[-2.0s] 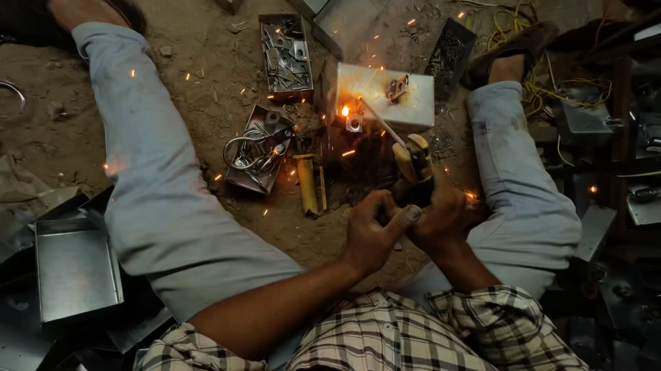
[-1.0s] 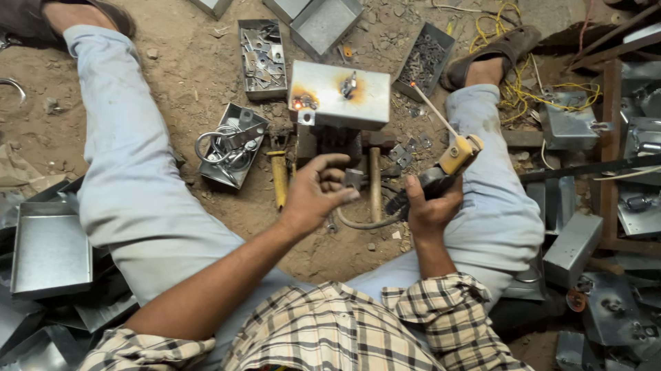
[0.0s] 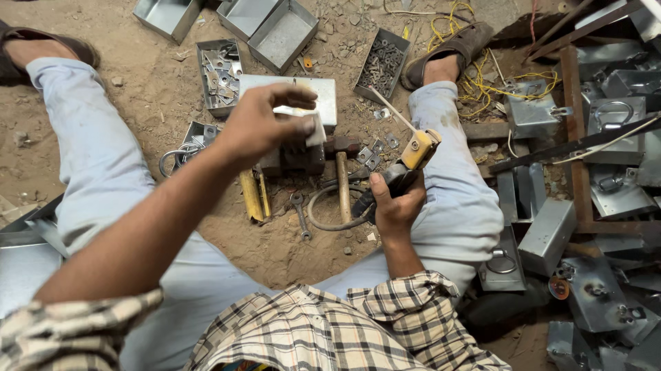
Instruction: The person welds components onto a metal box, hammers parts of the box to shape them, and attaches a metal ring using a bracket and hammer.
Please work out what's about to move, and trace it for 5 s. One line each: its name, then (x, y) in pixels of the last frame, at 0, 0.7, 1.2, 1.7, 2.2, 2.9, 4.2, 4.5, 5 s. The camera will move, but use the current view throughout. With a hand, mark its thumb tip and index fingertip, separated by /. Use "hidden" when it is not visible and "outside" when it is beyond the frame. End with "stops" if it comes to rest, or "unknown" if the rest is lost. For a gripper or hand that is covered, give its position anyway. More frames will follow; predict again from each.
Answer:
yellow and black electrode holder: (410, 163) (388, 165) (380, 151) (378, 149) (379, 149) (377, 149) (374, 152) (366, 156) (367, 158)
small metal angle bracket: (314, 128) (318, 89) (326, 96) (328, 96) (330, 99) hidden (319, 89) stops
left hand: (311, 124)/(312, 102) (317, 80)/(320, 77) (316, 84)/(311, 71) (317, 83)/(307, 65) (321, 90)/(317, 62) (317, 76)/(313, 72) (332, 208)/(333, 175) (355, 232)/(347, 181) (352, 235)/(346, 184)
right hand: (375, 176)/(394, 171) (358, 177)/(378, 172) (352, 167)/(371, 164) (349, 166)/(370, 158) (351, 166)/(374, 161) (352, 166)/(369, 163) (347, 169)/(369, 154) (345, 173)/(368, 150) (346, 176)/(368, 151)

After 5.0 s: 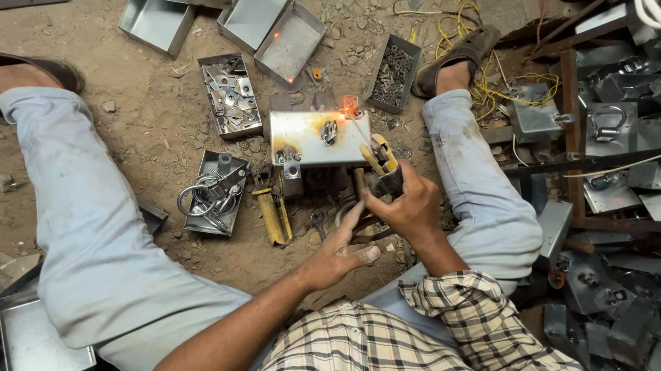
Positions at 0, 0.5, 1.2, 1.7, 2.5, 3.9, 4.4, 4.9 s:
yellow and black electrode holder: (386, 171) (380, 171) (372, 178) (392, 164) (381, 175) (398, 180) stops
left hand: (377, 251)/(362, 196) (376, 248)/(361, 196) (379, 247)/(365, 201) (379, 250)/(368, 204) (381, 257)/(367, 210) (381, 258)/(370, 213) stops
right hand: (366, 190)/(387, 163) (362, 190)/(384, 166) (362, 198)/(380, 172) (366, 190)/(381, 176) (361, 195)/(386, 169) (372, 198)/(391, 184) stops

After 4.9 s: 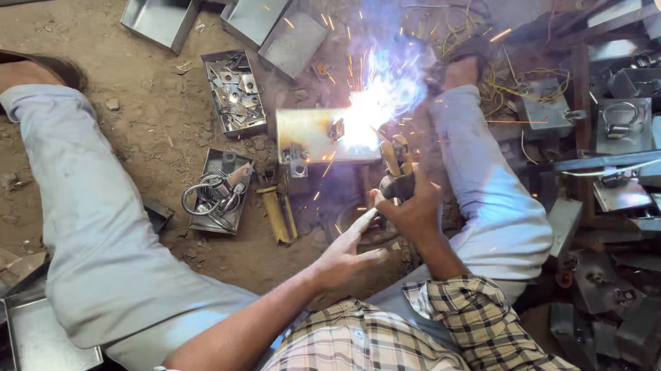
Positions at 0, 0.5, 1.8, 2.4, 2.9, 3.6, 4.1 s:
yellow and black electrode holder: (400, 174) (422, 169) (413, 163) (423, 169) (437, 177) stops
left hand: (383, 255)/(377, 210) (385, 256)/(379, 208) (378, 288)/(385, 251) (371, 280)/(368, 277) (185, 162)/(208, 169) (201, 161)/(214, 168) (212, 166)/(225, 174)
right hand: (372, 192)/(393, 178) (389, 185)/(420, 157) (405, 162)/(418, 161) (408, 145)/(410, 137) (402, 138)/(386, 129) (424, 135)/(385, 130) (405, 123)/(375, 125)

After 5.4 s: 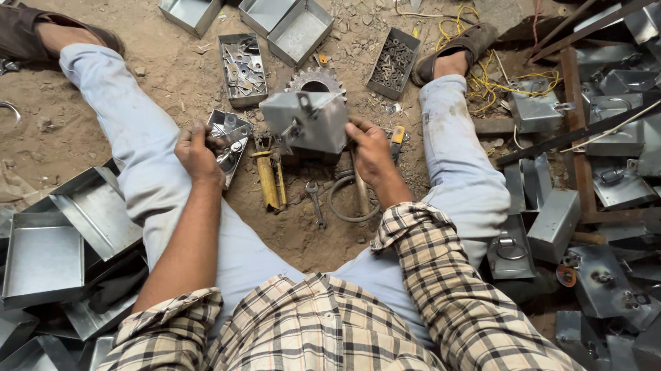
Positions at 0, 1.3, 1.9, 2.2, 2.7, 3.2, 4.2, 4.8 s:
metal box with welded fittings: (306, 121) (560, 330) hidden hidden hidden hidden hidden hidden
left hand: (196, 122)/(207, 130) (169, 111)/(184, 117) (185, 121)/(196, 129) (322, 277)/(326, 273) (321, 291)/(316, 288) (358, 246)/(358, 197) (389, 233)/(408, 190) (384, 196)/(420, 184)
right hand: (347, 123)/(343, 116) (612, 335)/(607, 329) (647, 280)/(643, 272) (559, 234)/(552, 215) (369, 149)/(372, 130) (340, 122)/(338, 104) (431, 13)/(416, 19) (394, 36)/(388, 45)

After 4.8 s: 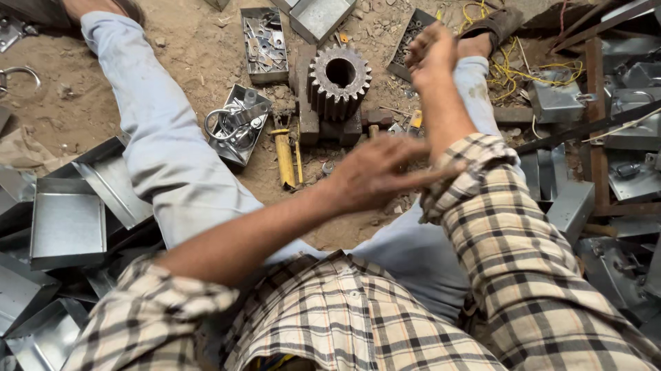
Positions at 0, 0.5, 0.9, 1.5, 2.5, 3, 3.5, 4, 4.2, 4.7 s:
plain open metal box with dimple: hidden hidden hidden hidden outside outside hidden hidden hidden (330, 54)
left hand: (419, 180)/(463, 169) (455, 234)/(520, 238) (477, 287)/(543, 326) (472, 303)/(591, 282) outside outside (94, 50)/(74, 38) (137, 6)/outside (120, 60)/(113, 50) (312, 96)/(320, 104)
right hand: (435, 21)/(428, 30) (370, 52)/(376, 47) (347, 55)/(357, 39) (357, 72)/(363, 65) (384, 86)/(389, 78) (386, 81)/(390, 73) (412, 94)/(414, 88) (419, 99)/(420, 93) (417, 99)/(418, 93) (423, 97)/(425, 90)

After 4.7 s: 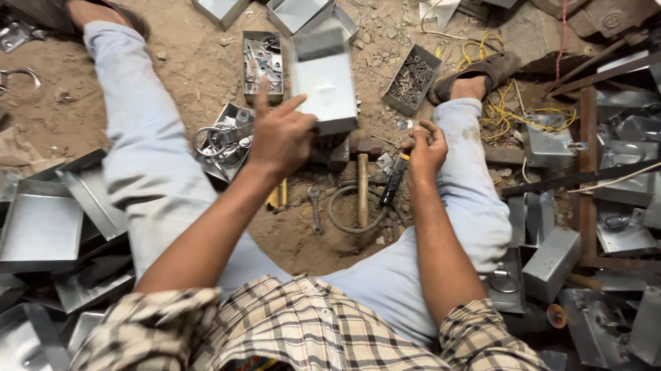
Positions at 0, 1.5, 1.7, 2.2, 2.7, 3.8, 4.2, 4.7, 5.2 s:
plain open metal box with dimple: (323, 82) (355, 101) (360, 88) (339, 88) (320, 99) stops
left hand: (302, 122)/(310, 131) (251, 125)/(249, 114) (251, 125)/(250, 115) (249, 124)/(250, 114) (245, 124)/(247, 116) (154, 104)/(162, 99) (179, 110)/(182, 105) (175, 110)/(180, 103) (199, 114)/(203, 106)
right hand: (417, 129)/(420, 122) (391, 122)/(378, 113) (396, 124)/(379, 109) (341, 140)/(357, 126) (314, 150)/(332, 119) (435, 120)/(436, 120) (368, 155)/(371, 151) (345, 189)/(342, 186) (330, 186)/(341, 185)

